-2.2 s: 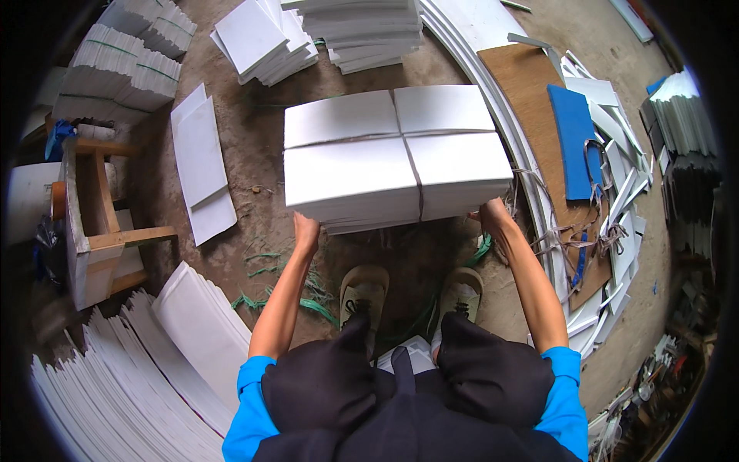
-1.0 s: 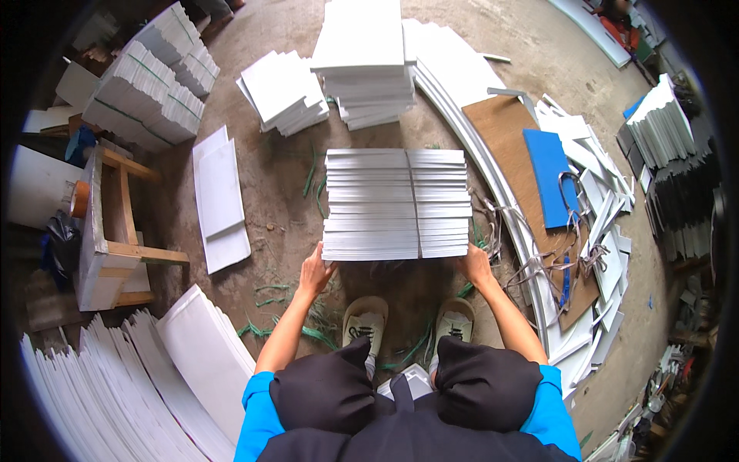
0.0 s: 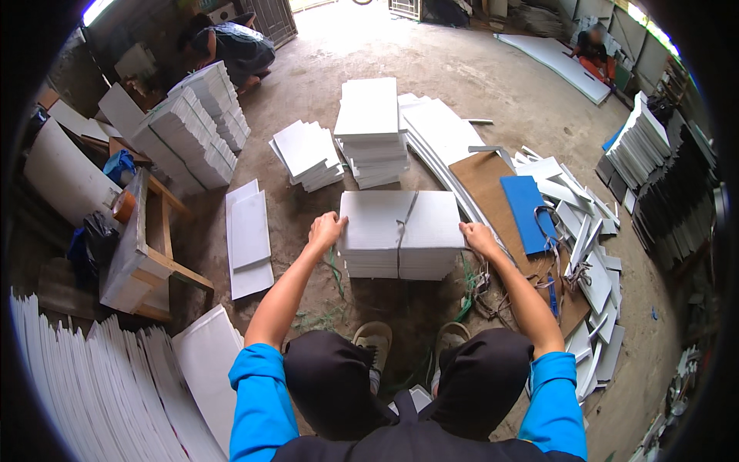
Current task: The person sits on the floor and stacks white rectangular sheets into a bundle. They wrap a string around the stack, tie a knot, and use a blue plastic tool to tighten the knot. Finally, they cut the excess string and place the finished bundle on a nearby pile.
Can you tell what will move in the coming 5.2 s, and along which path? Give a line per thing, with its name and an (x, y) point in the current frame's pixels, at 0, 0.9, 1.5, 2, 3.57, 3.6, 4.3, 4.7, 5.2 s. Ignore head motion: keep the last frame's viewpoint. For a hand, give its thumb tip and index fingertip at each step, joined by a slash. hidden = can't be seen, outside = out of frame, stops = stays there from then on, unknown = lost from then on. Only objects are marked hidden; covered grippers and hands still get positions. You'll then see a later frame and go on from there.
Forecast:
grey-brown string: (403, 226) (402, 224) (399, 218) (392, 216) (389, 227) (387, 228) (388, 229) (392, 223) (398, 219)
left hand: (348, 216)/(338, 222) (401, 207)/(381, 196) (402, 204)/(394, 197) (382, 193)/(368, 188) (381, 214)/(387, 213) (381, 213)/(384, 213) (386, 216)/(383, 207) (391, 218)/(382, 208) (396, 216)/(392, 206)
right hand: (460, 223)/(465, 231) (418, 218)/(434, 219) (417, 217)/(433, 218) (432, 203)/(438, 207) (410, 227)/(415, 205) (409, 227)/(414, 206) (406, 222)/(415, 207) (396, 220)/(406, 205) (403, 210)/(407, 198)

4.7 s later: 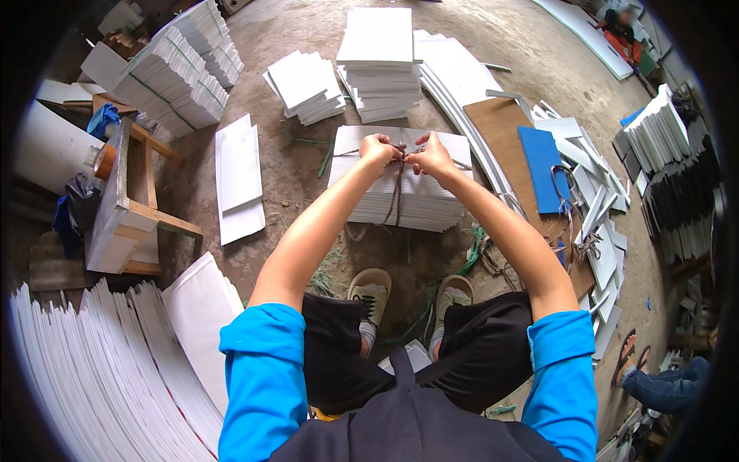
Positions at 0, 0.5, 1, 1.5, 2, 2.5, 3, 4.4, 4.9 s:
grey-brown string: (402, 162) (409, 158) (416, 154) (409, 151) (421, 147) (416, 148) (403, 145) (410, 149) (412, 127)
left hand: (401, 156)/(391, 144) (407, 154)/(402, 143) (414, 141)/(401, 140) (412, 131)/(414, 131) (421, 149)/(416, 152) (450, 130)/(446, 126) (440, 89)/(433, 96) (407, 156)/(387, 141) (395, 150)/(390, 142)
right hand: (406, 159)/(419, 143) (415, 149)/(420, 136) (421, 159)/(427, 140) (417, 150)/(419, 140) (443, 126)/(447, 113) (449, 118)/(449, 108) (435, 119)/(426, 100) (468, 112)/(464, 112) (501, 89)/(505, 83)

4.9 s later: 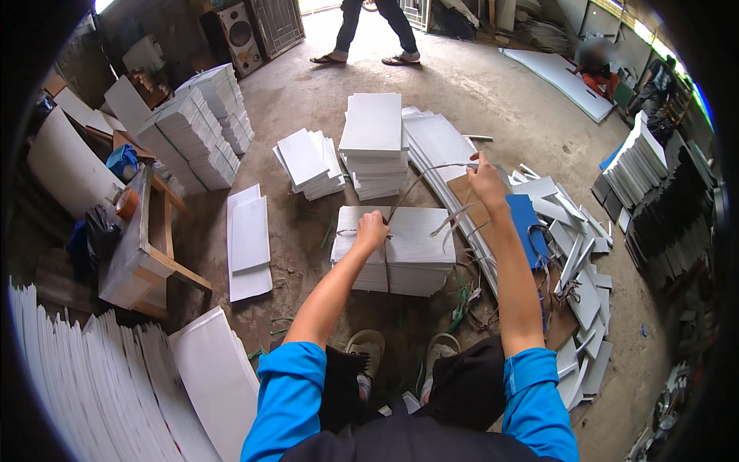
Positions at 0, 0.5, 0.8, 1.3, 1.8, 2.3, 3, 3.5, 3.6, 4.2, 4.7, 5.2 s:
grey-brown string: (398, 208) (393, 221) (392, 230) (388, 232) (391, 233) (398, 221) (393, 219) (398, 215) (399, 215) (396, 223) (392, 217) (399, 221)
left hand: (385, 228)/(381, 220) (385, 226)/(379, 226) (388, 226)/(382, 229) (388, 224)/(381, 221) (390, 235)/(382, 227) (389, 204)/(389, 209) (395, 202)/(394, 207) (398, 198)/(394, 207) (401, 197)/(396, 206) (389, 189)/(389, 196) (384, 192)/(386, 196) (385, 191)/(384, 193)
right hand: (472, 169)/(475, 163) (411, 204)/(411, 196) (399, 227)/(399, 215) (388, 232)/(398, 210) (395, 229)/(406, 207) (401, 220)/(409, 198) (402, 193)/(405, 176) (423, 197)/(430, 184) (432, 194)/(439, 182) (472, 169)/(483, 158) (418, 209)/(405, 196) (434, 211)/(430, 212)

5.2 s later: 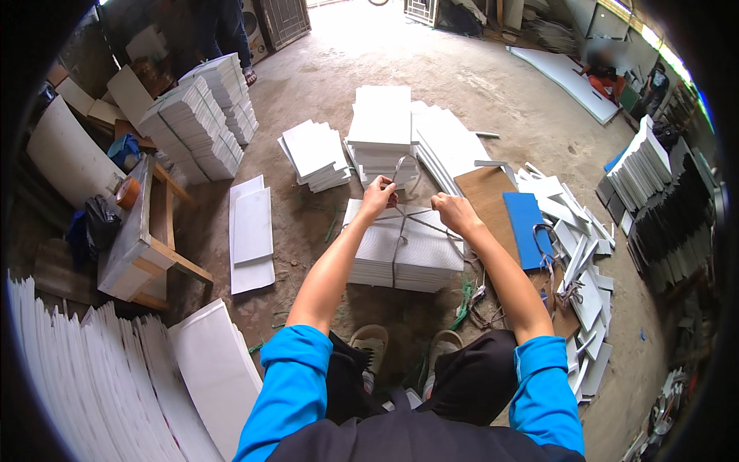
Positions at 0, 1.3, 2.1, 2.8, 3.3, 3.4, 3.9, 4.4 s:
left hand: (393, 184)/(392, 186) (422, 205)/(417, 203) (423, 194)/(420, 191) (416, 195)/(417, 190) (414, 186)/(409, 188) (406, 178)/(402, 186) (354, 202)/(341, 197) (413, 201)/(405, 200)
right hand: (442, 206)/(439, 207) (437, 189)/(439, 187) (428, 182)/(431, 174) (423, 187)/(423, 193) (425, 189)/(424, 191) (423, 193)/(422, 191) (431, 208)/(435, 198) (415, 200)/(421, 194)

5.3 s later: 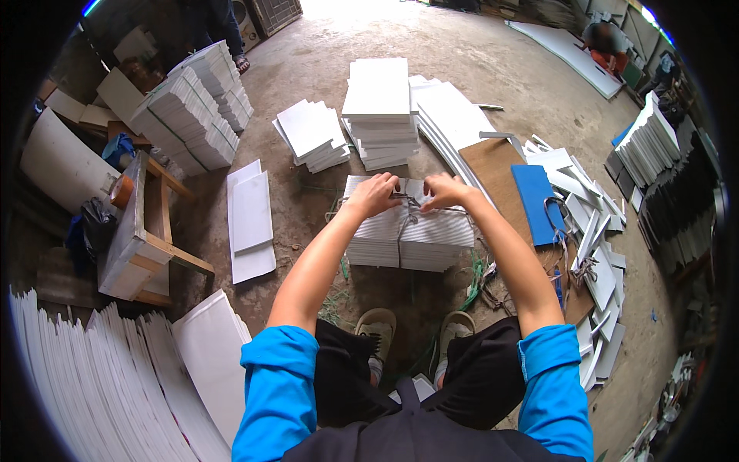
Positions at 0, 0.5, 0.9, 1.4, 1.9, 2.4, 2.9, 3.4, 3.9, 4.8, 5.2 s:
left hand: (398, 201)/(392, 188) (403, 190)/(385, 195) (392, 201)/(386, 201) (384, 198)/(377, 202) (409, 198)/(400, 204) (405, 206)/(396, 206) (415, 211)/(405, 211) (403, 206)/(396, 207) (409, 209)/(406, 198) (413, 201)/(411, 201) (417, 203)/(413, 203)
right hand: (425, 209)/(429, 191) (423, 196)/(428, 196) (423, 209)/(428, 210) (444, 215)/(450, 218) (421, 201)/(426, 210) (428, 208)/(431, 215) (422, 208)/(428, 213) (425, 209)/(428, 213) (428, 210)/(431, 219) (424, 198)/(426, 197) (409, 181)/(409, 177)

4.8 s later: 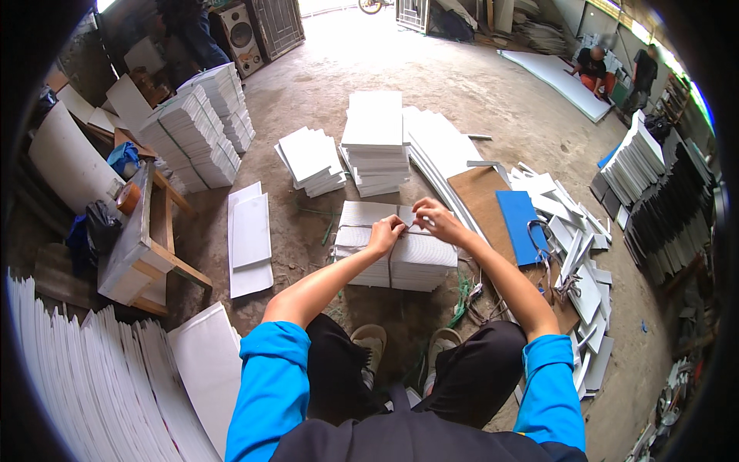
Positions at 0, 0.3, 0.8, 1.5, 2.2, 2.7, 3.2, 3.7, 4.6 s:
right hand: (411, 222)/(413, 222) (398, 207)/(398, 203) (409, 223)/(407, 208) (404, 227)/(401, 210) (400, 229)/(402, 210) (400, 226)/(403, 208) (403, 229)/(403, 212) (412, 220)/(413, 211) (406, 212)/(409, 204)

